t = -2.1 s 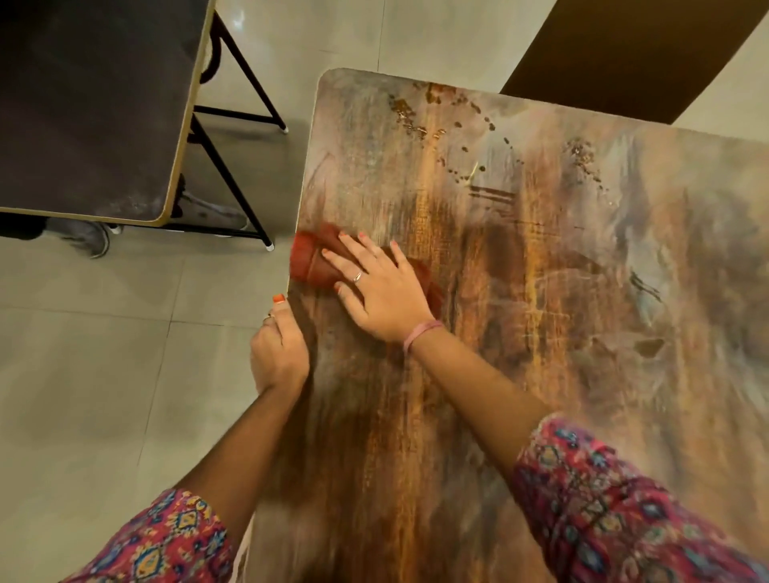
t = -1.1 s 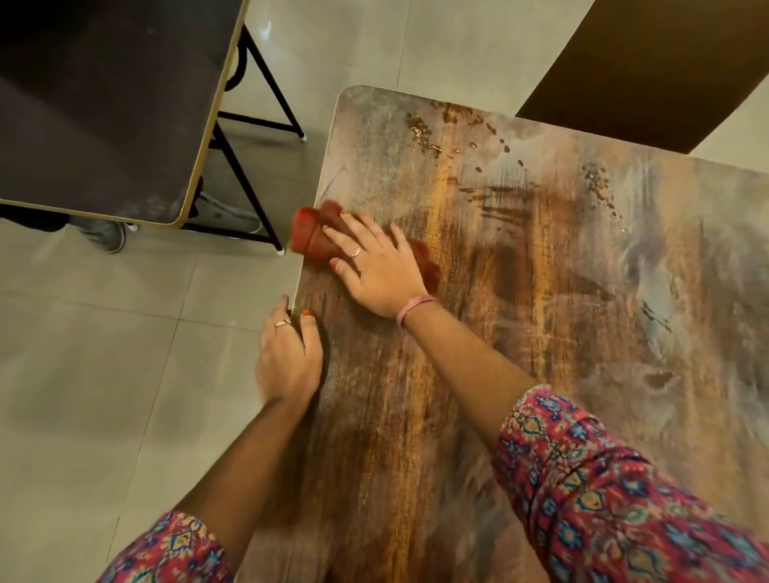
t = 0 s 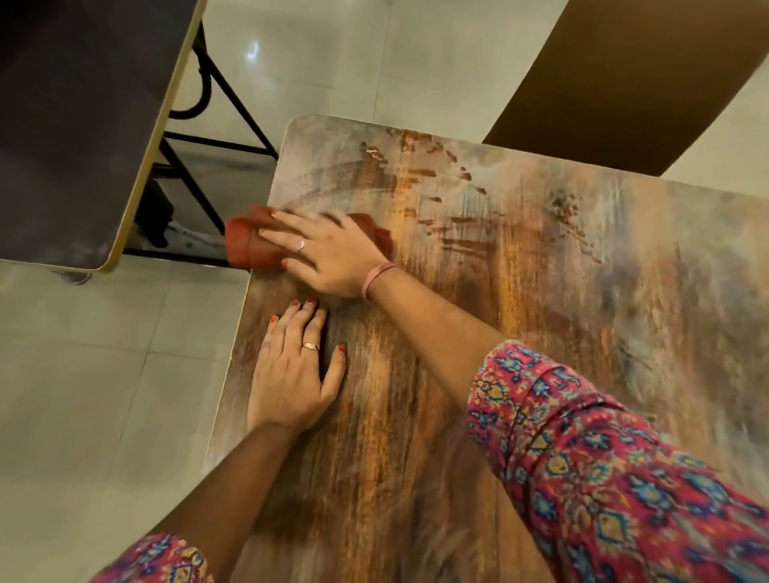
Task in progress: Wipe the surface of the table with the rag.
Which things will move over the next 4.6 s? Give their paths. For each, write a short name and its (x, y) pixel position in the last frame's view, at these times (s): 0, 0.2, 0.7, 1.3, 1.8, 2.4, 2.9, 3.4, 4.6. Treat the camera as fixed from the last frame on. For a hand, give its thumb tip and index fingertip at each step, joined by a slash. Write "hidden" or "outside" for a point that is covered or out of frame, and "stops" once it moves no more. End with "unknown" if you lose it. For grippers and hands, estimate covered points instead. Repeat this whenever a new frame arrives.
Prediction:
red rag: (306, 240) (453, 183) (471, 173) (327, 160) (329, 204) (364, 173) (454, 210) (323, 207) (546, 200)
right hand: (288, 259)/(269, 229) (432, 182)/(434, 156) (445, 158)/(462, 138) (303, 158)/(294, 134) (311, 220)/(286, 197) (340, 180)/(330, 152) (429, 212)/(423, 184) (289, 223)/(282, 190) (523, 187)/(528, 163)

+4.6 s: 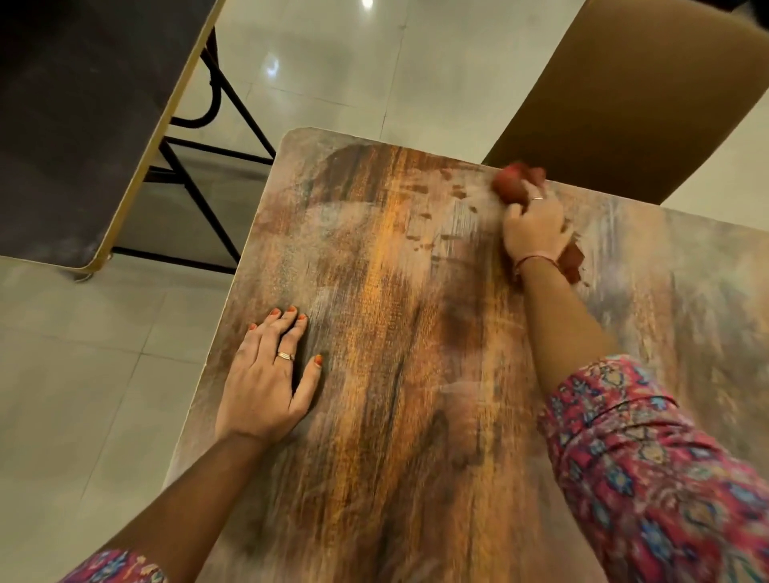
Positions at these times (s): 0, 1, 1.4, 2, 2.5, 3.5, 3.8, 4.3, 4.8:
red rag: (537, 222) (634, 269) (523, 209) (540, 330) (596, 363) (487, 417) (487, 384) (476, 336) outside
left hand: (315, 357)/(296, 323) (316, 358)/(297, 324) (319, 357)/(296, 321) (317, 359)/(296, 323) (317, 362)/(295, 323) (308, 489)/(284, 429) (302, 486)/(283, 431) (291, 483)/(279, 430) (166, 523)/(174, 468)
right hand: (513, 208)/(520, 185) (624, 245)/(643, 230) (495, 190)/(507, 166) (515, 314)/(525, 286) (571, 347)/(576, 318) (456, 408)/(448, 374) (449, 370)/(453, 338) (448, 311)/(465, 290) outside/(240, 542)

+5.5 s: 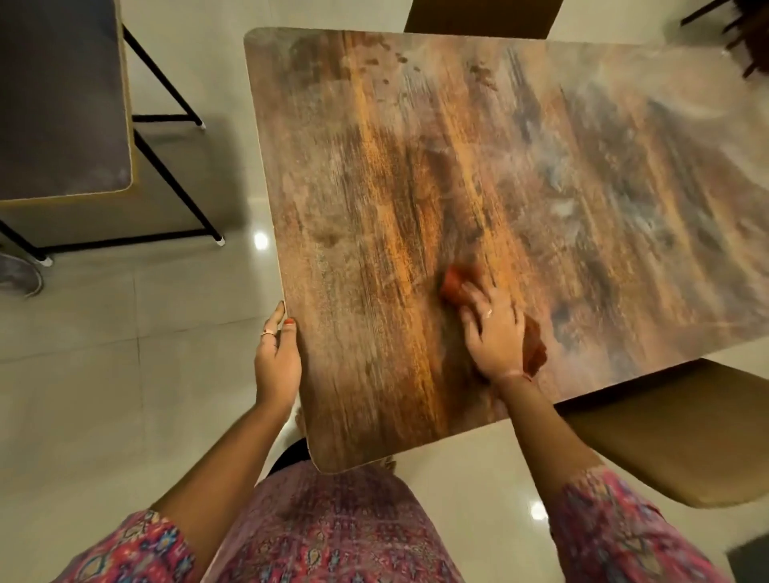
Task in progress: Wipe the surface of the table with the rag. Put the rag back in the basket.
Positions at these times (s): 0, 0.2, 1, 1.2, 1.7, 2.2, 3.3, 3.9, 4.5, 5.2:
red rag: (493, 320) (426, 337) (412, 410) (383, 428) (513, 407) (391, 482) outside outside outside outside
left hand: (286, 321)/(282, 303) (286, 335)/(284, 319) (304, 430)/(325, 417) (302, 444)/(326, 432) (318, 460)/(352, 454) (378, 494)/(394, 470) outside outside outside outside
right hand: (465, 308)/(465, 283) (394, 334)/(400, 301) (382, 400)/(391, 366) (353, 444)/(344, 410) (503, 390)/(515, 365) (376, 492)/(367, 455) outside outside outside outside

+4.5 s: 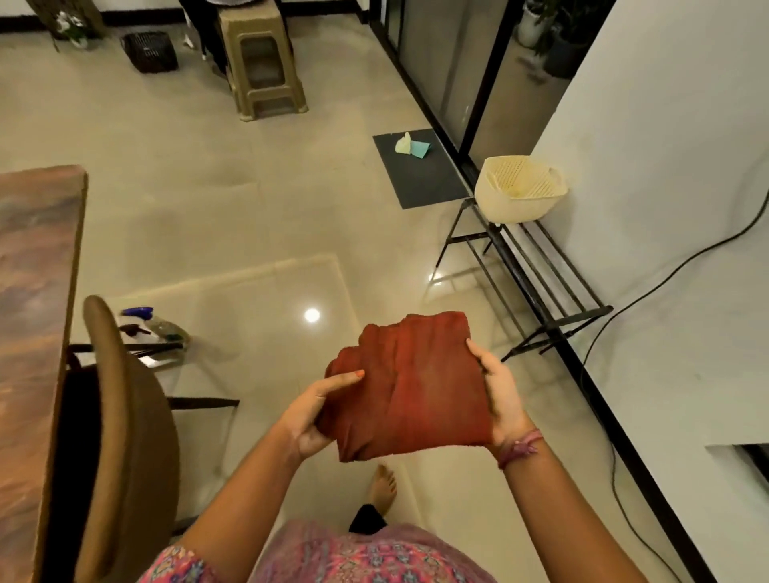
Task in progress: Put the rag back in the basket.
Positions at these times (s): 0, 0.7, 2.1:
red rag: (408, 385) (476, 285) (524, 175)
left hand: (369, 382)/(377, 380) (448, 273)/(443, 273) (516, 172)/(507, 164)
right hand: (461, 341)/(434, 350) (508, 274)/(503, 273) (542, 170)/(540, 172)

